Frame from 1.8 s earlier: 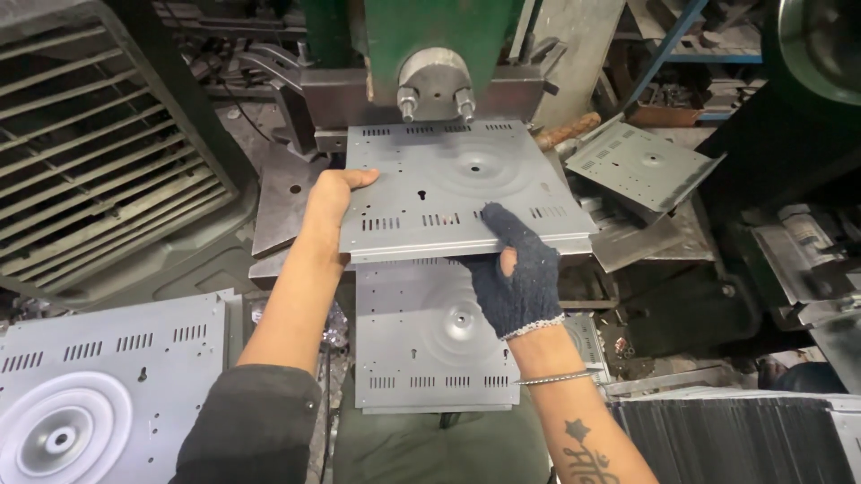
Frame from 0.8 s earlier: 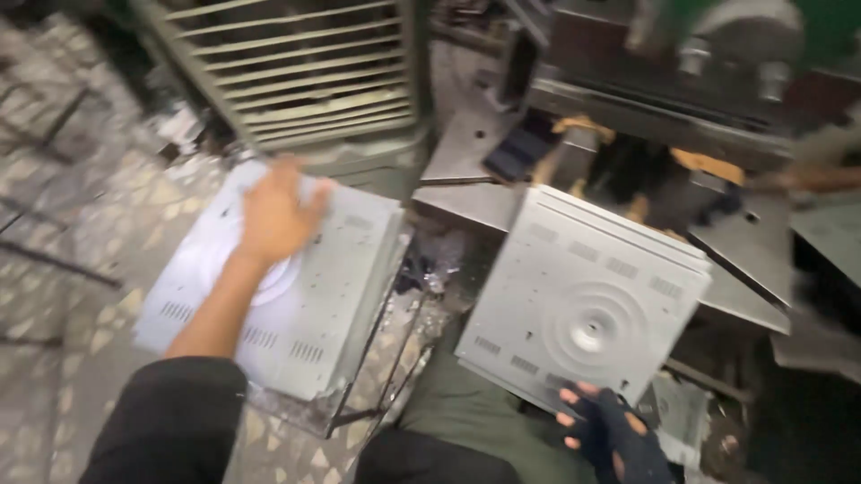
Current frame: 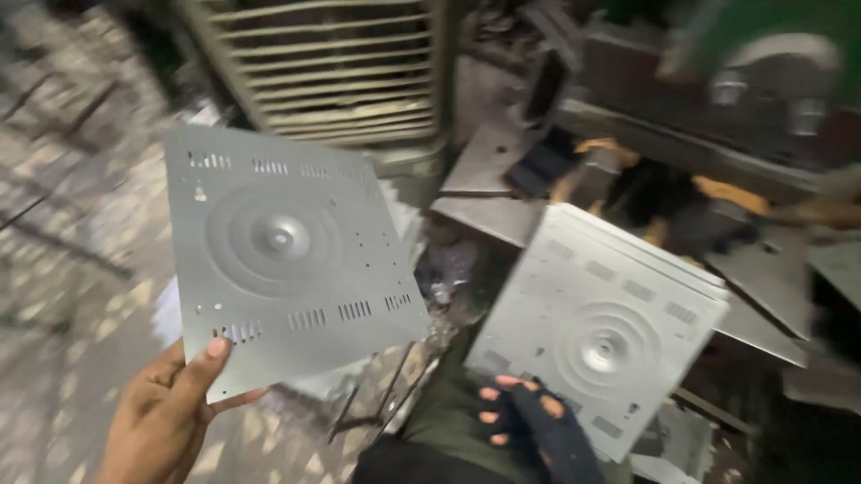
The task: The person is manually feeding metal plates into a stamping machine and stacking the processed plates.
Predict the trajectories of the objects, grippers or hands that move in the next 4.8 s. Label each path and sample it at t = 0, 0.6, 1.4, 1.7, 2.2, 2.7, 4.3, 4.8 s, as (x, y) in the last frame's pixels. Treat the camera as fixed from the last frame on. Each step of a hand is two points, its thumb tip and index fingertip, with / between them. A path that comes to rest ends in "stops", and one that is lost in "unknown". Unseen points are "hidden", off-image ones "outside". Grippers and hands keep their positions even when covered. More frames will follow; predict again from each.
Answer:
square perforated metal plate: (293, 255) (796, 262) (807, 266) (798, 271) (803, 304) (779, 252) (667, 392) (667, 392)
square perforated metal plate: hidden (364, 281) (364, 281) (364, 281) (364, 281) (364, 281) (297, 295) (437, 291)
left hand: (216, 350)/(241, 336) (626, 239)/(629, 257) (732, 283)/(737, 313) (693, 333)/(697, 317) (637, 255)/(633, 220) (637, 206)/(615, 195) (266, 325)/(210, 308) unknown
right hand: (523, 390)/(498, 384) (709, 346)/(784, 327) (713, 338)/(781, 321) (723, 417)/(728, 386) (756, 422)/(798, 398) (760, 335)/(810, 322) (600, 417)/(563, 413) (567, 430)/(534, 419)

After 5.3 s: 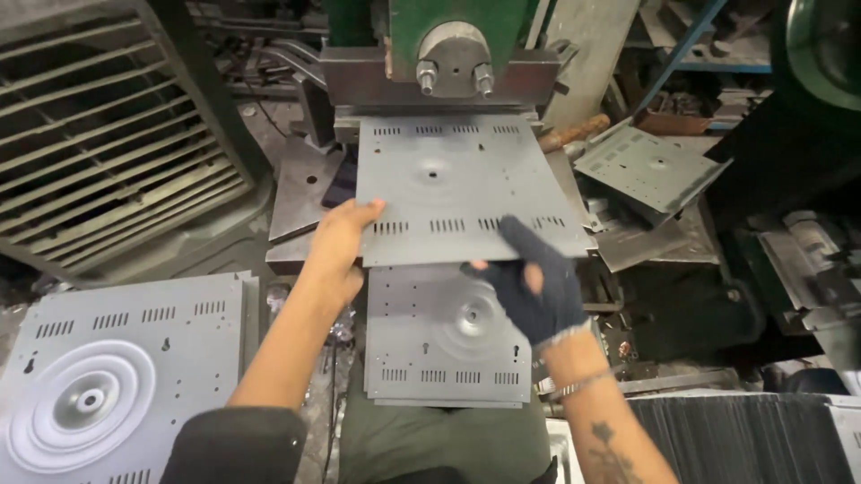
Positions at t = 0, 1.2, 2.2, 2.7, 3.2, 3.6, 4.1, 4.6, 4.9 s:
square perforated metal plate: (457, 188) (453, 175) (456, 174) (457, 174) (457, 173) (459, 173) (465, 183) (482, 211) (485, 188)
left hand: (380, 199)/(380, 200) (447, 206)/(425, 210) (445, 195)/(414, 204) (450, 186)/(416, 200) (450, 193)/(419, 201) (447, 197)/(423, 199) (444, 218)/(417, 216) (324, 203)/(374, 196) (393, 211)/(390, 189)
right hand: (474, 271)/(506, 230) (470, 255)/(506, 224) (468, 263)/(502, 212) (468, 267)/(503, 211) (464, 247)/(504, 215) (469, 251)/(507, 210) (460, 273)/(494, 237) (614, 291)/(583, 264) (512, 266)/(537, 237)

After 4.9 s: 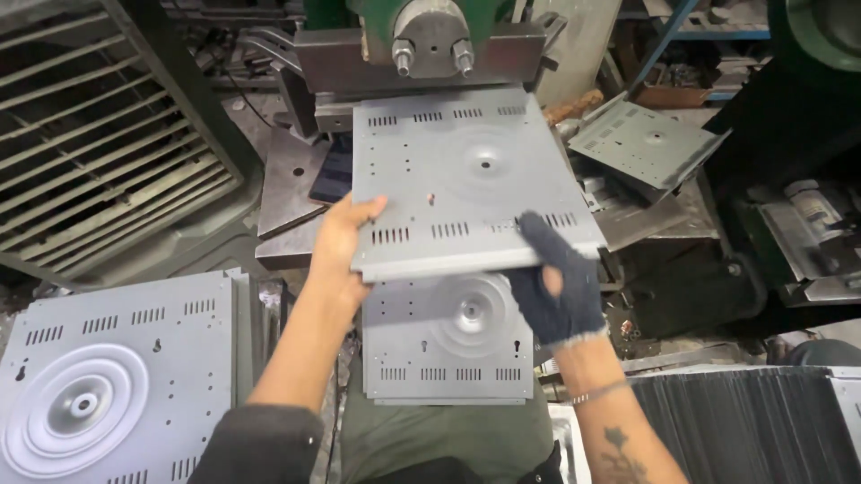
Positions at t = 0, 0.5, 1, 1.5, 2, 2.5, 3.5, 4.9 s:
square perforated metal plate: (464, 179) (455, 157) (448, 183) (459, 313) (453, 286) (449, 296) (446, 290) (429, 288)
left hand: (378, 206)/(374, 183) (375, 169)/(369, 167) (376, 224)/(376, 213) (392, 317)/(358, 300) (388, 276)/(369, 276) (381, 297)/(364, 296) (381, 292)/(382, 305) (361, 287)/(368, 301)
right hand: (501, 258)/(526, 227) (488, 219)/(518, 187) (500, 266)/(503, 250) (506, 367)/(495, 378) (489, 266)/(522, 250) (483, 272)/(527, 251) (513, 299)/(507, 301) (496, 303)/(487, 288)

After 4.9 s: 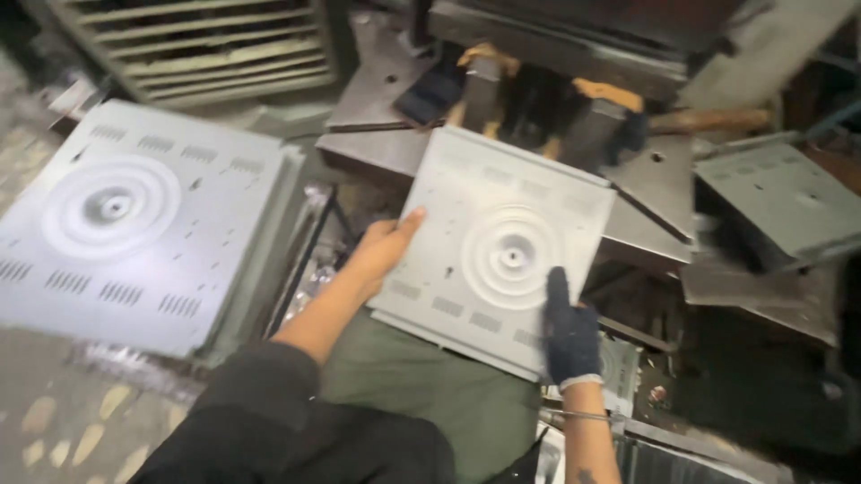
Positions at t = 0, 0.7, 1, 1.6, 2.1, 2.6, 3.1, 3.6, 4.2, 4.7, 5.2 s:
square perforated metal plate: (491, 253) (504, 250) (507, 251) (451, 246) stops
square perforated metal plate: (137, 218) (137, 218) (137, 218) (137, 218) (165, 199) (132, 188) (157, 251) (72, 185) (115, 228) (486, 148) (647, 123)
left hand: (424, 218)/(422, 239) (298, 155)/(279, 129) (292, 144)/(277, 134) (172, 164)/(146, 130) (35, 222)/(8, 220) (73, 286)/(41, 306) (18, 325)/(51, 320) outside outside (331, 154)/(355, 141) (614, 136)/(624, 157)
right hand: (552, 304)/(550, 284) (560, 279)/(547, 320) (558, 282)/(556, 303) (439, 292)/(452, 265) (240, 259)/(246, 250) (235, 214)/(263, 204) (261, 288)/(257, 296) (261, 135)/(242, 121) (336, 243)/(320, 244) (519, 264)/(524, 215) (674, 207)/(735, 195)

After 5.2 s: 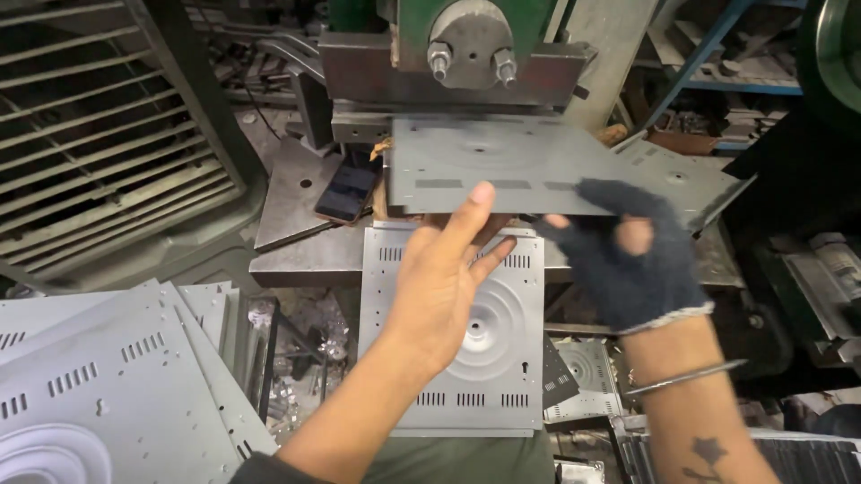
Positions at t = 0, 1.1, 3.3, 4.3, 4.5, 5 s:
square perforated metal plate: (504, 159) (502, 249) (454, 351) stops
square perforated metal plate: (87, 437) (87, 437) outside (524, 173) (483, 186) (492, 201)
left hand: (476, 199)/(493, 208) (417, 277)/(432, 247) outside (398, 147)/(422, 169) (397, 206)/(413, 205) (465, 233)/(492, 246)
right hand: (551, 226)/(590, 200) (555, 327)/(557, 302) (458, 461)/(449, 447) (560, 246)/(610, 214) (496, 253)/(546, 221) (494, 268)/(534, 243)

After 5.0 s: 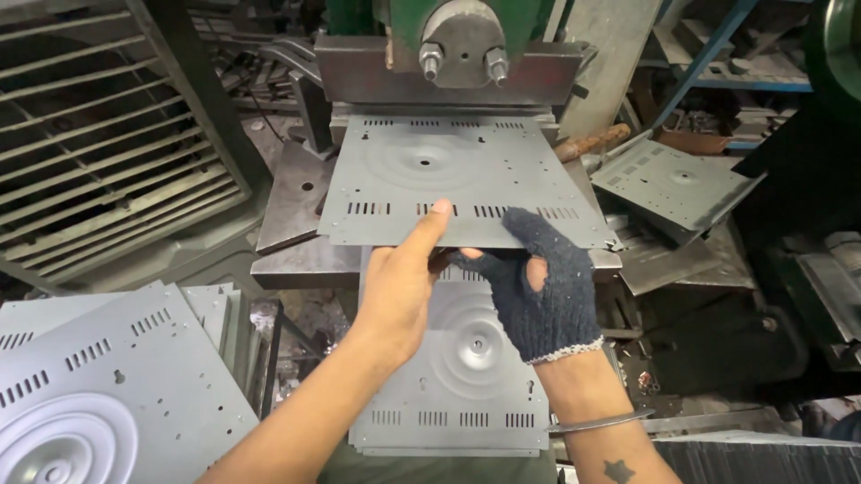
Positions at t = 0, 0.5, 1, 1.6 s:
square perforated metal plate: (455, 177) (455, 192) (486, 261) (501, 164)
left hand: (440, 213)/(468, 227) (441, 247)/(439, 244) (339, 233)/(388, 202) (413, 145)/(401, 149)
right hand: (472, 249)/(511, 225) (460, 291)/(494, 259) (551, 356)/(565, 334) (514, 235)/(556, 198)

